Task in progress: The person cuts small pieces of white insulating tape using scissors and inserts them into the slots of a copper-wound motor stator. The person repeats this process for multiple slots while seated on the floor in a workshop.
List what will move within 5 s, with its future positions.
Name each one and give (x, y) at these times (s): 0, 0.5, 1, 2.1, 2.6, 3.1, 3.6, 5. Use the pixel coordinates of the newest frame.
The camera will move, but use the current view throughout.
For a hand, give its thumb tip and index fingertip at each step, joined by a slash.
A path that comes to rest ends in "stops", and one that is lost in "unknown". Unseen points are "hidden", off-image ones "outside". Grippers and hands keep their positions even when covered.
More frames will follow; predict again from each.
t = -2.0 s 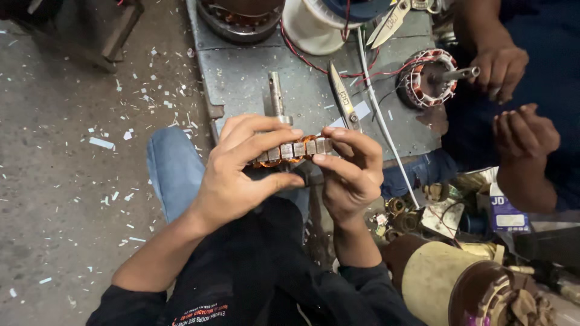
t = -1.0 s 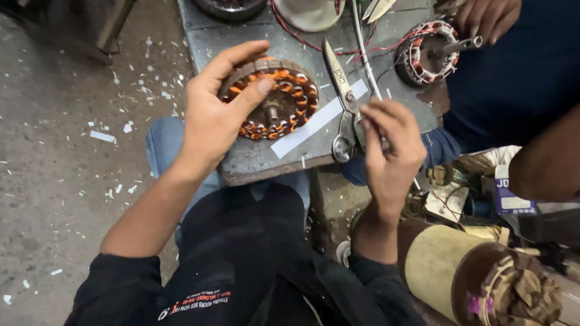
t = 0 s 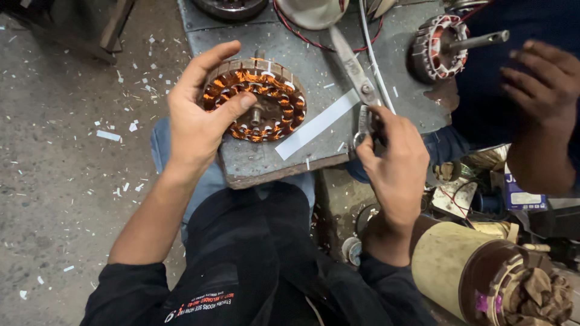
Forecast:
copper-wound motor stator with shaft: (256, 102) (277, 59) (282, 60) (286, 69) stops
large steel scissors: (366, 91) (382, 114) (392, 110) (309, 203) (273, 196) (270, 191) (274, 197) (318, 97)
long white insulating tape strip: (319, 124) (319, 124) (319, 124) (308, 117) (305, 139) (304, 122) stops
small white tape piece: hidden hidden hidden hidden hidden (258, 153) (263, 154) (301, 149)
left hand: (255, 98)/(234, 48) (283, 46)/(262, 0) (255, 71)/(223, 30) (266, 149)/(262, 127) (264, 162)/(256, 138) (256, 156)/(258, 137) (260, 157)/(251, 131) (290, 152)/(296, 132)
right hand: (366, 136)/(377, 105) (373, 152)/(386, 132) (375, 161)/(398, 144) (327, 199)/(302, 202) (276, 240)/(284, 191) (290, 231)/(292, 183) (279, 238)/(291, 189) (371, 115)/(372, 93)

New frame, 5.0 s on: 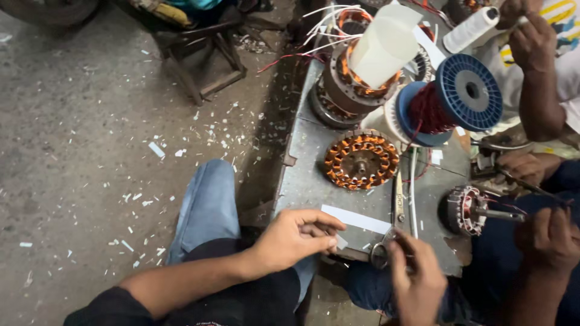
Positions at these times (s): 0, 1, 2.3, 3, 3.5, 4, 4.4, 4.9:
copper-wound motor stator with shaft: (361, 161) (361, 172) (328, 248) (325, 251) (327, 254) (329, 259) (333, 257) (319, 260)
large steel scissors: (399, 217) (386, 243) stops
small white tape piece: (341, 242) (358, 275) (344, 269) (346, 271) (348, 272) (358, 278) (360, 275) (338, 283)
left hand: (332, 240)/(342, 228) (372, 169)/(379, 142) (325, 271)/(347, 242) (328, 268)/(347, 245) (331, 269)/(351, 247) (334, 278)/(354, 253) (336, 280)/(354, 254) (335, 298)/(346, 263)
right hand: (393, 247)/(401, 232) (356, 283)/(366, 278) (340, 267)/(351, 275) (341, 277)/(348, 272) (345, 280)/(347, 270) (357, 284)/(361, 276) (361, 289)/(363, 275) (333, 290)/(350, 262)

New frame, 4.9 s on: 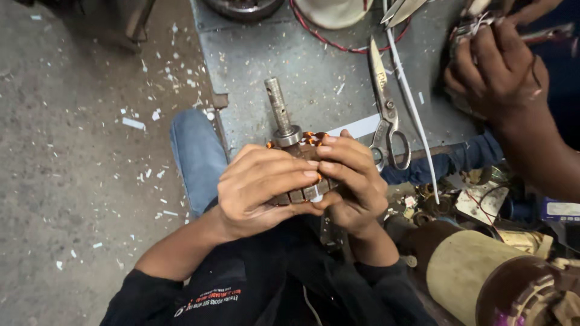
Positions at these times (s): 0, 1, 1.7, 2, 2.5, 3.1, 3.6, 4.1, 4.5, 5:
copper-wound motor stator with shaft: (299, 172) (296, 158) (302, 146) (297, 140) (300, 55) (305, 54) stops
large steel scissors: (388, 106) (388, 106) (388, 106) (388, 106) (388, 106) (401, 97) (422, 140) (333, 211) (317, 204) (319, 207)
long white insulating tape strip: (355, 129) (355, 129) (355, 129) (355, 129) (355, 129) (355, 129) (346, 144) (351, 133) (343, 143) (349, 144)
small white tape piece: (316, 195) (315, 168) hidden hidden hidden hidden hidden hidden hidden hidden
left hand: (322, 210)/(309, 171) (296, 178)/(255, 129) (305, 170)/(302, 130) (303, 157)/(298, 124) (300, 31)/outside (298, 166)/(305, 152) (293, 198)/(311, 179) (296, 147)/(297, 129) (294, 160)/(293, 140) (294, 161)/(291, 137)
right hand: (313, 204)/(326, 161) (313, 182)/(331, 142) (322, 153)/(325, 151) (324, 152)/(323, 148) (379, 103)/(384, 79) (396, 143)/(409, 114) (418, 186)/(444, 155) (325, 224)/(327, 187) (294, 245)/(308, 184) (296, 237)/(309, 186)

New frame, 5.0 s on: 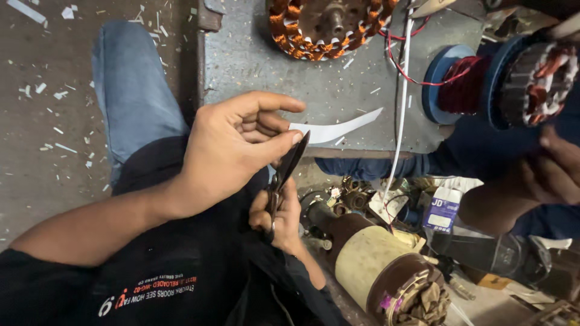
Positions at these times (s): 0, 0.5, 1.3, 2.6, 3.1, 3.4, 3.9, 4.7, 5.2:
copper-wound motor stator with shaft: (331, 18) (331, 18) (331, 18) (331, 18) (331, 18) (331, 18) outside (311, 45) (285, 132)
large steel scissors: (277, 184) (285, 180) (277, 182) (393, 95) (376, 106) stops
long white insulating tape strip: (337, 129) (348, 116) stops
small white tape piece: hidden (290, 128) (293, 130) (289, 142) (333, 174) (383, 197) (373, 171) (376, 178) (349, 195)
left hand: (295, 136)/(298, 106) (288, 134)/(297, 116) (292, 136)/(300, 96) (279, 143)/(288, 121) (299, 169)/(311, 148) (360, 81)/(394, 11) outside (355, 83)/(372, 26) (316, 170)/(343, 130)
right hand: (248, 212)/(274, 159) (262, 218)/(281, 155) (242, 209)/(269, 158) (395, 153)/(415, 121) (381, 202)/(385, 197) (396, 195)/(405, 201) (373, 178)/(386, 176) (378, 183)/(392, 181) (336, 192)/(358, 207)

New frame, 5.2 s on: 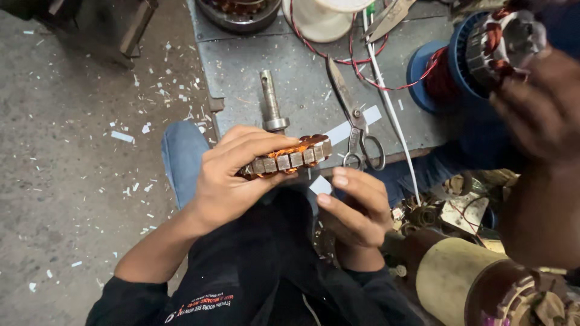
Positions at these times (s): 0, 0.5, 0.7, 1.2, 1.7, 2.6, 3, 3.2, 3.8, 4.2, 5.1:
copper-wound motor stator with shaft: (285, 159) (284, 172) (285, 173) (286, 177) (291, 177) (291, 177) (288, 181) (288, 182) (288, 184) (294, 177) (290, 181)
small white tape piece: (320, 187) (310, 187) (311, 187) (310, 188) (313, 187) (310, 186) (307, 195) (306, 194) (308, 192) (312, 189) (309, 194)
left hand: (289, 175)/(288, 139) (290, 197)/(295, 158) (294, 192)/(297, 161) (295, 189)/(299, 163) (301, 188)/(303, 159) (308, 199)/(304, 160) (311, 206)/(301, 171) (309, 207)/(299, 172) (311, 210)/(300, 173) (314, 206)/(304, 168) (312, 210)/(304, 174)
right hand: (314, 188)/(324, 192) (311, 190)/(319, 189) (310, 191)/(315, 191) (308, 192)/(308, 189) (315, 193)/(309, 186) (315, 188)/(318, 178) (304, 200)/(312, 165) (300, 195)/(311, 166) (304, 197)/(312, 167) (309, 195)/(324, 174) (307, 200)/(320, 180)

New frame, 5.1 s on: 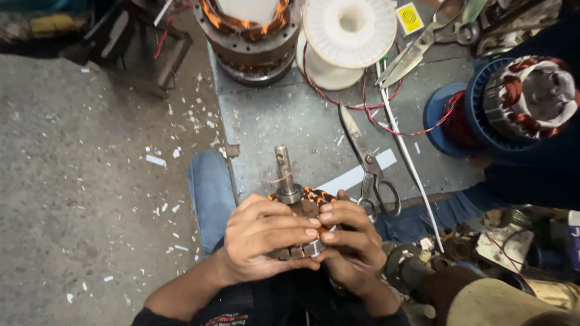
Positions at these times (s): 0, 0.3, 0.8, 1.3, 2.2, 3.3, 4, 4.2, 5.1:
copper-wound motor stator with shaft: (299, 231) (297, 241) (296, 241) (294, 236) (294, 221) (308, 138) (321, 136) stops
large steel scissors: (369, 160) (369, 160) (369, 160) (369, 160) (369, 160) (377, 165) (385, 163) (406, 169) (410, 258)
long white insulating tape strip: (353, 176) (353, 176) (353, 176) (353, 176) (353, 176) (353, 176) (353, 176) (353, 176) (342, 206)
left hand: (318, 266)/(308, 232) (317, 277)/(310, 238) (317, 277)/(307, 240) (306, 267)/(284, 224) (295, 249)/(290, 212) (305, 117)/(301, 82) (308, 210)/(307, 201) (319, 251)/(328, 210) (298, 220)/(291, 210)
right hand: (314, 254)/(327, 234) (308, 270)/(324, 240) (310, 265)/(324, 243) (309, 255)/(328, 229) (318, 224)/(321, 228) (371, 219)/(375, 201) (394, 216)/(406, 183) (411, 229)/(422, 204) (380, 262)/(404, 244)

